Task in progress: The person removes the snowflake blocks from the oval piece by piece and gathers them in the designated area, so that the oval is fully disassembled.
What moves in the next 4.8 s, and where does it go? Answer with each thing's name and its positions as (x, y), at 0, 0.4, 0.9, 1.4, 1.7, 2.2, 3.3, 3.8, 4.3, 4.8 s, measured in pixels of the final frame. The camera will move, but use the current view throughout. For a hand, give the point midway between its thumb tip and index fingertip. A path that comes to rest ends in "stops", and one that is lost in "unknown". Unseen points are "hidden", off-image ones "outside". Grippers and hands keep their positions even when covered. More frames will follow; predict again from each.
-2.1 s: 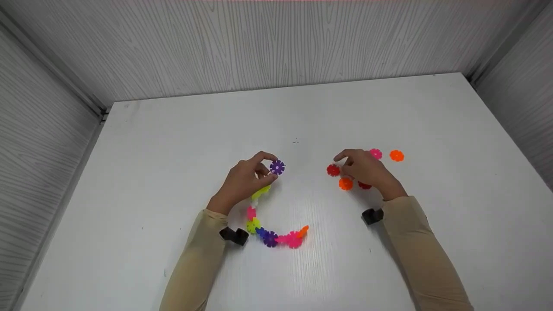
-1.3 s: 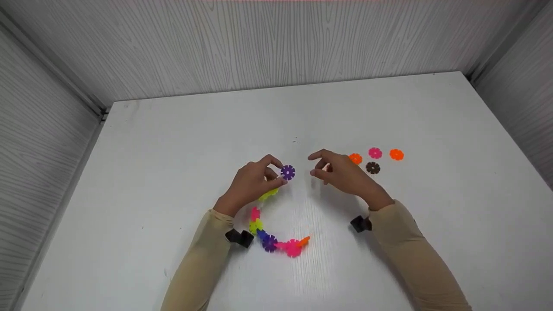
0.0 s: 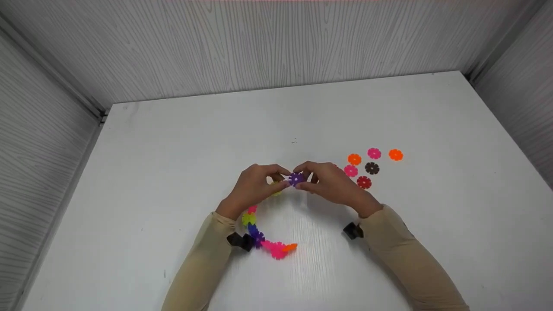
purple snowflake block: (296, 179) (296, 176) (308, 163) (328, 152) (340, 145) (356, 141) (388, 160) (388, 164) stops
right hand: (291, 178) (293, 174) (304, 160) (324, 147) (336, 139) (354, 135) (383, 154) (384, 158) (383, 156) (357, 150)

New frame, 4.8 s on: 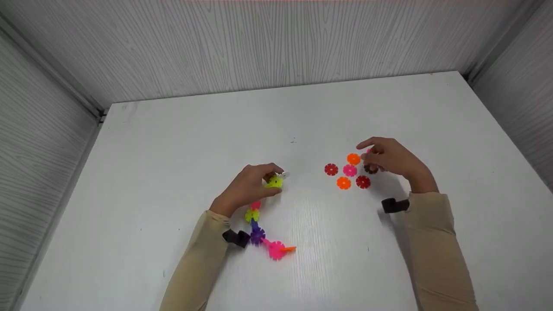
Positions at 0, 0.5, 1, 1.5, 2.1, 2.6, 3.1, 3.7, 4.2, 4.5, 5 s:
multicolored snowflake block chain: (254, 223) (261, 224) (261, 221) (262, 222) (264, 222) (269, 218) (242, 210) (252, 210) (256, 211) stops
white snowflake block: (284, 175) (289, 174) (297, 174) (298, 176) (299, 174) (302, 167) (338, 148) (381, 125) (382, 124) (372, 133) (353, 146)
neon yellow snowflake block: (275, 181) (281, 181) (286, 180) (288, 182) (290, 179) (293, 173) (255, 161) (262, 162) (270, 166) stops
neon yellow snowflake block: hidden hidden hidden (279, 185) (279, 184) (282, 179) (246, 167) (253, 168) hidden hidden hidden
left hand: (278, 180) (281, 178) (286, 179) (288, 180) (290, 178) (293, 171) (260, 160) (262, 159) (268, 163) stops
right hand: (356, 150) (314, 161) (300, 168) (298, 173) (300, 171) (301, 165) unknown

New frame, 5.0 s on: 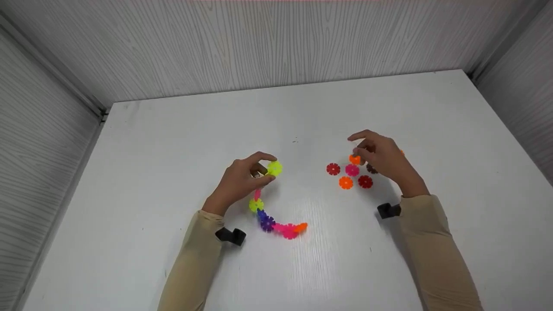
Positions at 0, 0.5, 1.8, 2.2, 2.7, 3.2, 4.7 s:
white snowflake block: (355, 146) (335, 164) (329, 184) stops
neon yellow snowflake block: (275, 168) (276, 169) (280, 172) (286, 176) (293, 180) (298, 183) (300, 187)
neon yellow snowflake block: hidden hidden (271, 177) (276, 179) (282, 183) (287, 185) (289, 186)
left hand: (272, 166) (273, 167) (275, 171) (280, 172) (282, 179) (286, 182) (288, 184)
right hand: (347, 142) (335, 158) (328, 170) (319, 162) (298, 178) (293, 182) (294, 185)

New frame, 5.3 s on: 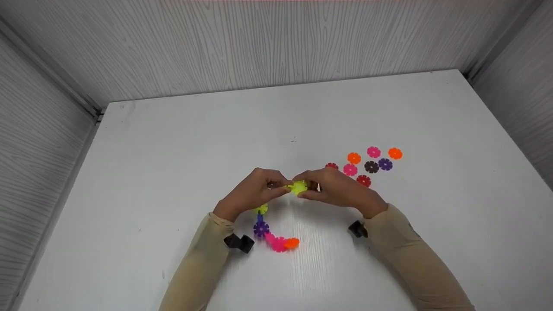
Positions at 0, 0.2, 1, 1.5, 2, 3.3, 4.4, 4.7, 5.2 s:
multicolored snowflake block chain: (261, 220) (261, 220) (251, 212) (254, 212) (256, 212) (267, 216) (263, 212) stops
neon yellow snowflake block: (299, 187) (300, 184) (343, 149) (375, 134) (388, 137) (405, 163) hidden hidden (403, 166)
neon yellow snowflake block: (288, 186) (289, 184) (271, 170) (272, 174) (272, 174) (276, 172) (286, 172) (289, 174) (294, 177)
left hand: (288, 185) (288, 183) (271, 168) (274, 173) (271, 172) (275, 175) (277, 172) (279, 172) (283, 173)
right hand: (293, 187) (294, 185) (337, 148) (369, 130) (384, 132) (399, 158) (358, 146) (344, 146) (317, 157)

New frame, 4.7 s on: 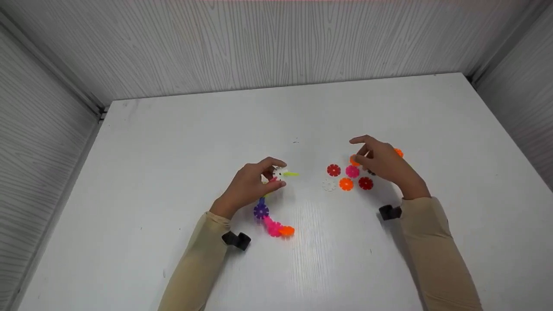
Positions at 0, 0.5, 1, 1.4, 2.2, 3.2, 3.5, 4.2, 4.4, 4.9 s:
multicolored snowflake block chain: (261, 211) (264, 212) (269, 216) (271, 221) (275, 213) (272, 214) (275, 214) (275, 207) (246, 199) (253, 202)
neon yellow snowflake block: (291, 175) (297, 178) (301, 179) (304, 179) (308, 174) (308, 172) (309, 170) (317, 164) (348, 149) (359, 142)
left hand: (281, 173) (285, 174) (288, 177) (291, 179) (295, 172) (293, 170) (294, 168) (282, 158) (254, 148) (264, 154)
right hand: (347, 148) (319, 158) (302, 177) (300, 179) (308, 173) (310, 171) (310, 168) (318, 162) (345, 151) (356, 141)

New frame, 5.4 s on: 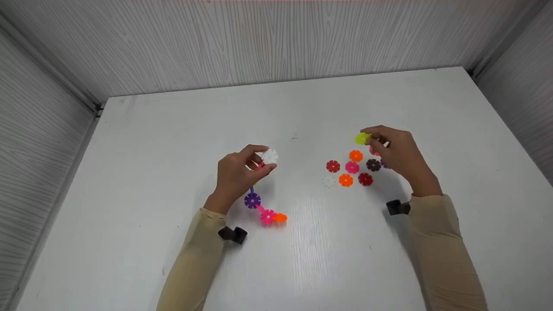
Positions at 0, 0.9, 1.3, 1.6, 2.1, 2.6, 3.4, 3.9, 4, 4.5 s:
multicolored snowflake block chain: (252, 200) (254, 202) (254, 204) (254, 204) (255, 205) (256, 206) (260, 204) (258, 207) (258, 207) (263, 206)
neon yellow snowflake block: (363, 138) (380, 159) (385, 172) (386, 177) (386, 182) (384, 184) (384, 184) hidden hidden hidden
left hand: (268, 154) (271, 158) (272, 159) (273, 160) (274, 161) (275, 163) (280, 168) stops
right hand: (360, 134) (380, 152) (383, 164) (384, 169) (383, 174) (375, 159) (338, 156) (325, 165) stops

